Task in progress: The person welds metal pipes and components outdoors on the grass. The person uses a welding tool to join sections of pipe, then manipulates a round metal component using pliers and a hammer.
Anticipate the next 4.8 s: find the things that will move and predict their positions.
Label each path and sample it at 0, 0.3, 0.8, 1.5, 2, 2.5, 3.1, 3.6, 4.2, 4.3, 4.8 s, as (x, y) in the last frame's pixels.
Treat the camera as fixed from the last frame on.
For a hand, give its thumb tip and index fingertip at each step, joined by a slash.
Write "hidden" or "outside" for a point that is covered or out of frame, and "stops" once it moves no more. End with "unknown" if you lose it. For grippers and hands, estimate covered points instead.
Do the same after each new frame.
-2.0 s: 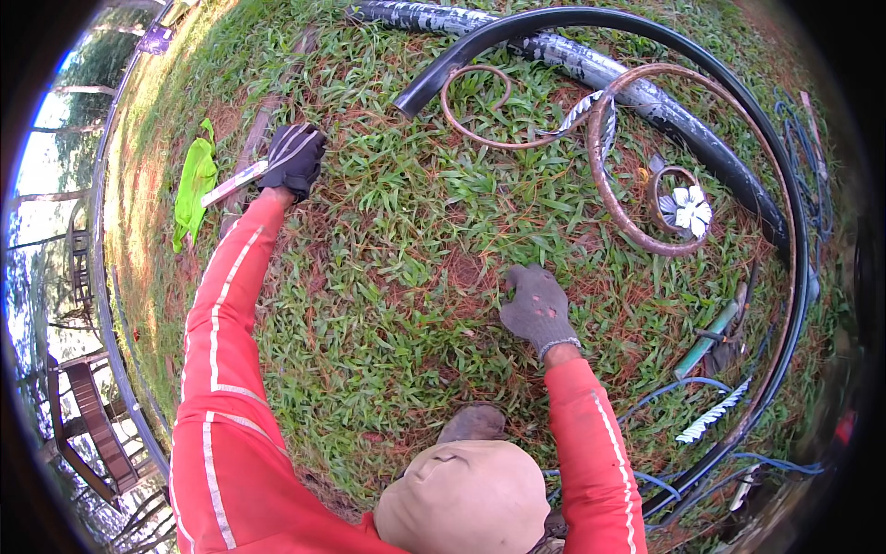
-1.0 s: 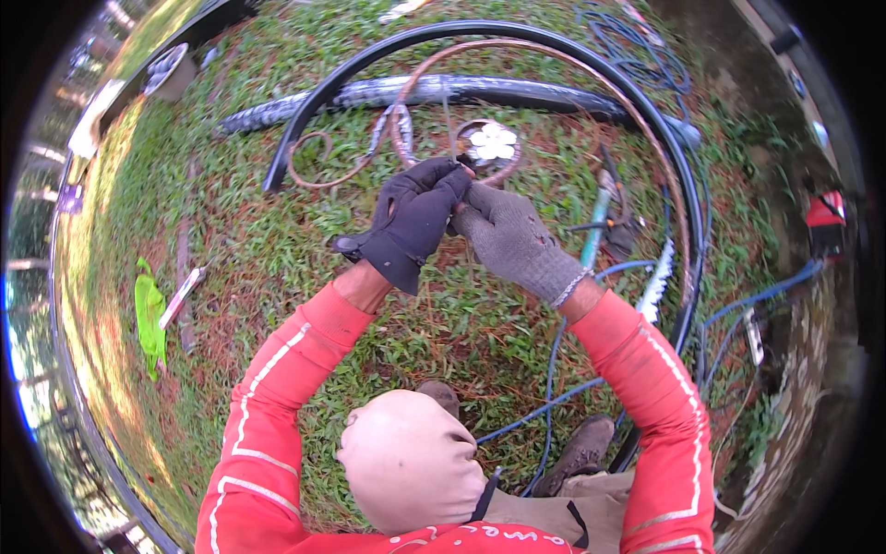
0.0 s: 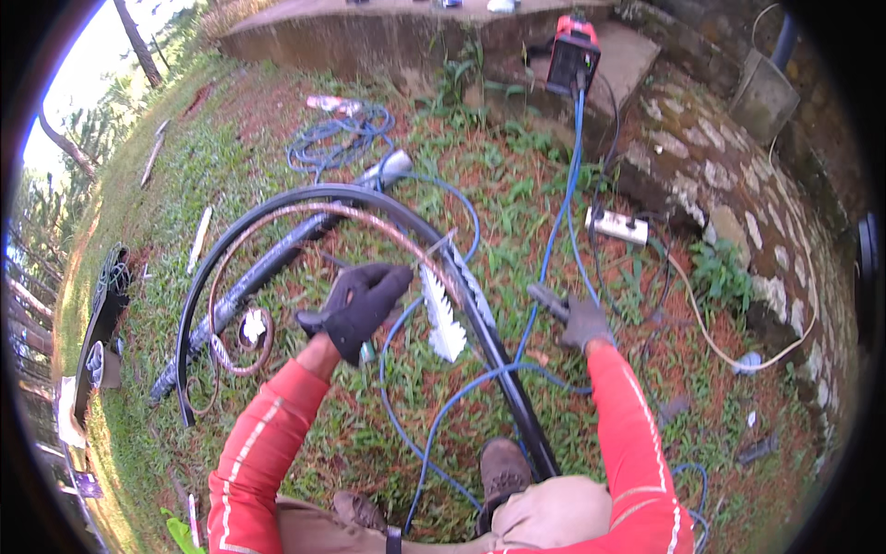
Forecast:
thin welding electrode rod: (360, 269) (397, 261) (375, 270) (434, 300) (421, 310) (431, 313) (444, 322) (567, 194) (592, 195) (551, 186) (555, 197)
welding electrode holder with blue cable: (558, 307) (561, 306) (560, 275) (537, 324) (505, 331) (509, 333) (516, 333) (631, 289) (660, 308) (629, 296) (634, 301)
silver serrated metal leaf: (442, 317) (442, 317) (442, 317) (442, 317) (442, 317) (442, 317) (442, 317) (442, 317) (461, 313) (417, 315) (438, 292)
left hand: (402, 274)/(404, 283) (378, 276)/(382, 291) (364, 273)/(366, 297) (423, 301)/(415, 296) (410, 312)/(407, 299) (419, 313)/(415, 310) (436, 323)/(433, 319) (397, 294)/(381, 295) (455, 331)/(447, 337) (406, 325)/(406, 333) (460, 309)/(443, 309)
right hand: (561, 340)/(572, 303) (577, 333)/(580, 300) (572, 301)/(580, 280) (563, 325)/(579, 289) (543, 327)/(556, 288) (546, 328)/(558, 291) (557, 336)/(558, 291) (610, 328)/(635, 295) (635, 343)/(652, 320) (606, 334)/(623, 307) (612, 340)/(629, 313)

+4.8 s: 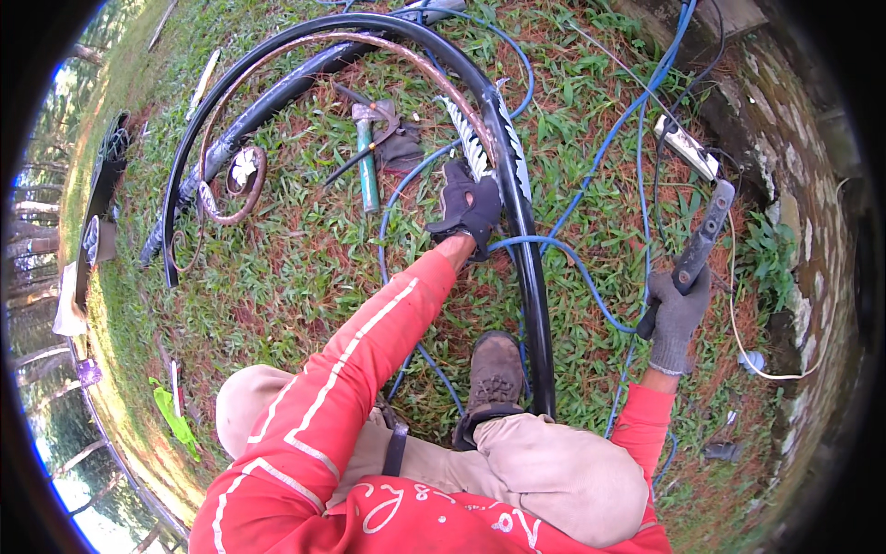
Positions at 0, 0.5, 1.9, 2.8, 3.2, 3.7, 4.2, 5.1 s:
thin welding electrode rod: (642, 86) (632, 93) (621, 110) (603, 112) (586, 117) (553, 118) (540, 138) (541, 143)
welding electrode holder with blue cable: (700, 244) (693, 242) (685, 247) (679, 248) (669, 241) (647, 229) (643, 240) (647, 244)
left hand: (493, 173)/(472, 168) (485, 160)/(479, 156) (501, 156)/(505, 164) (501, 154)/(508, 159) (499, 151)/(508, 162) stops
right hand: (657, 273)/(683, 252) (653, 275)/(676, 251) (650, 282)/(676, 259) (642, 287)/(675, 258) (641, 283)/(679, 253) (637, 284)/(673, 240) (637, 303)/(662, 258) (641, 305)/(666, 259)

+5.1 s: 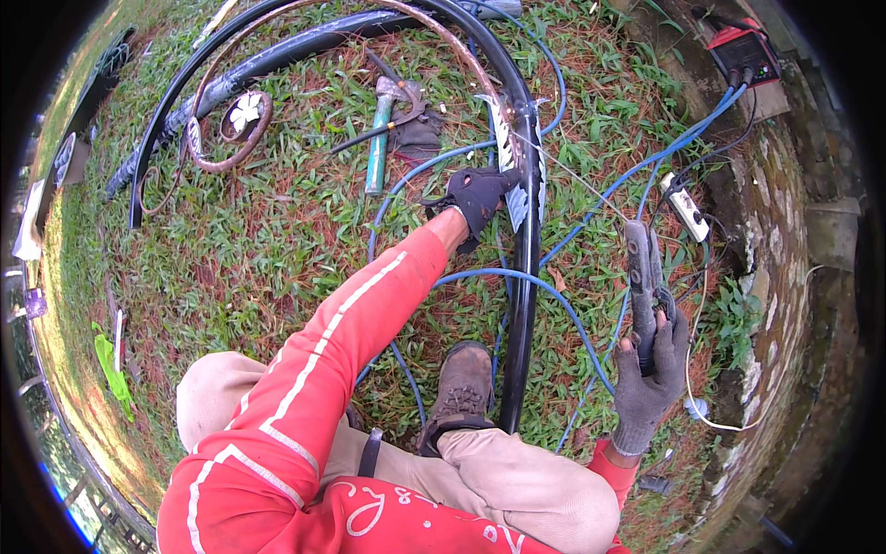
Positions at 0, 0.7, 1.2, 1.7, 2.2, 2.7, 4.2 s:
thin welding electrode rod: (570, 173) (571, 178) (574, 178) (573, 177) (580, 179) (559, 142) (542, 136)
welding electrode holder with blue cable: (645, 291) (644, 295) (649, 296) (652, 293) (657, 292) (636, 262) (621, 243)
right hand: (627, 344)/(660, 308) (628, 348)/(661, 315) (634, 349)/(666, 312) (639, 345)/(669, 307) (637, 348)/(671, 312) (629, 318)/(659, 281) (619, 297)/(648, 259)

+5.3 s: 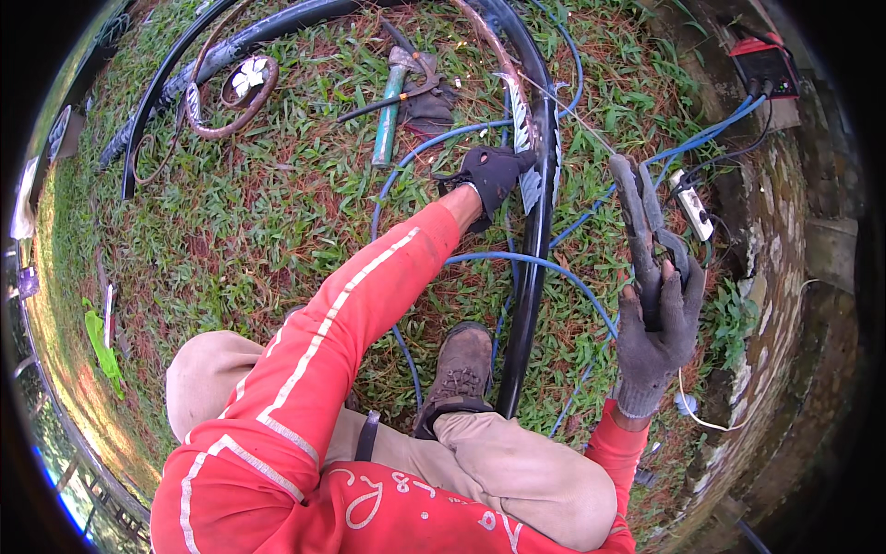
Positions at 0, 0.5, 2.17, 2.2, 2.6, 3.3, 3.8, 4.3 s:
thin welding electrode rod: (566, 111) (562, 112) (602, 283) (584, 271) (538, 284) (529, 268) stops
welding electrode holder with blue cable: (645, 235) (640, 236) (678, 414) (669, 405) (619, 398) (611, 373) (607, 366) (606, 367)
silver serrated metal leaf: (523, 138) (524, 138) (539, 139) (526, 130) (539, 134) stops
left hand: (531, 150)/(525, 169) (532, 151)/(526, 169) (543, 164)/(530, 159) (540, 162)/(526, 156) (547, 158)/(539, 155) (550, 154)/(528, 157) stops
right hand: (634, 292)/(667, 259) (632, 289)/(665, 256) (679, 465)/(706, 435) (677, 465)/(703, 434) (665, 466)/(662, 425) (664, 449)/(656, 398) (666, 440)/(654, 387) (662, 441)/(651, 391)

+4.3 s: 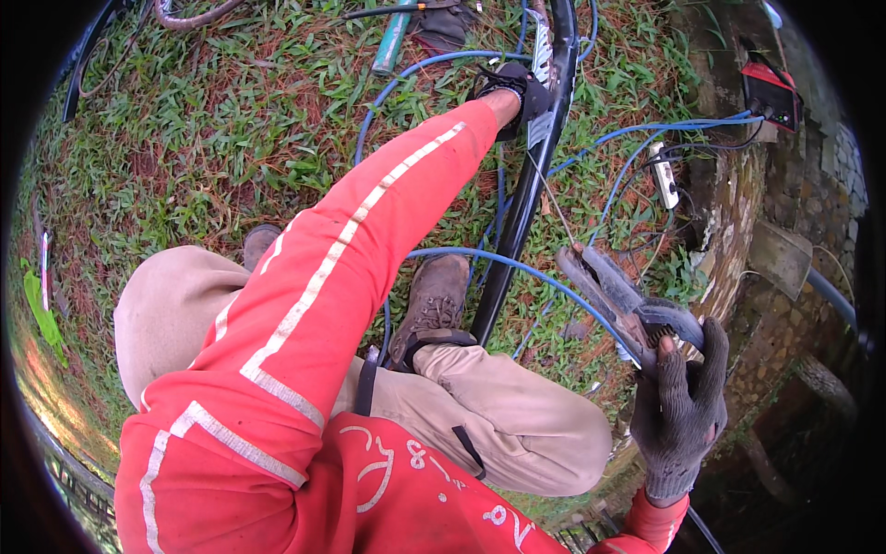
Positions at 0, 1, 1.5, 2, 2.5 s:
left hand: (545, 96)/(518, 95) (544, 97)/(518, 98) (543, 95)/(517, 98) (545, 94)/(520, 98) (504, 108)/(499, 115)

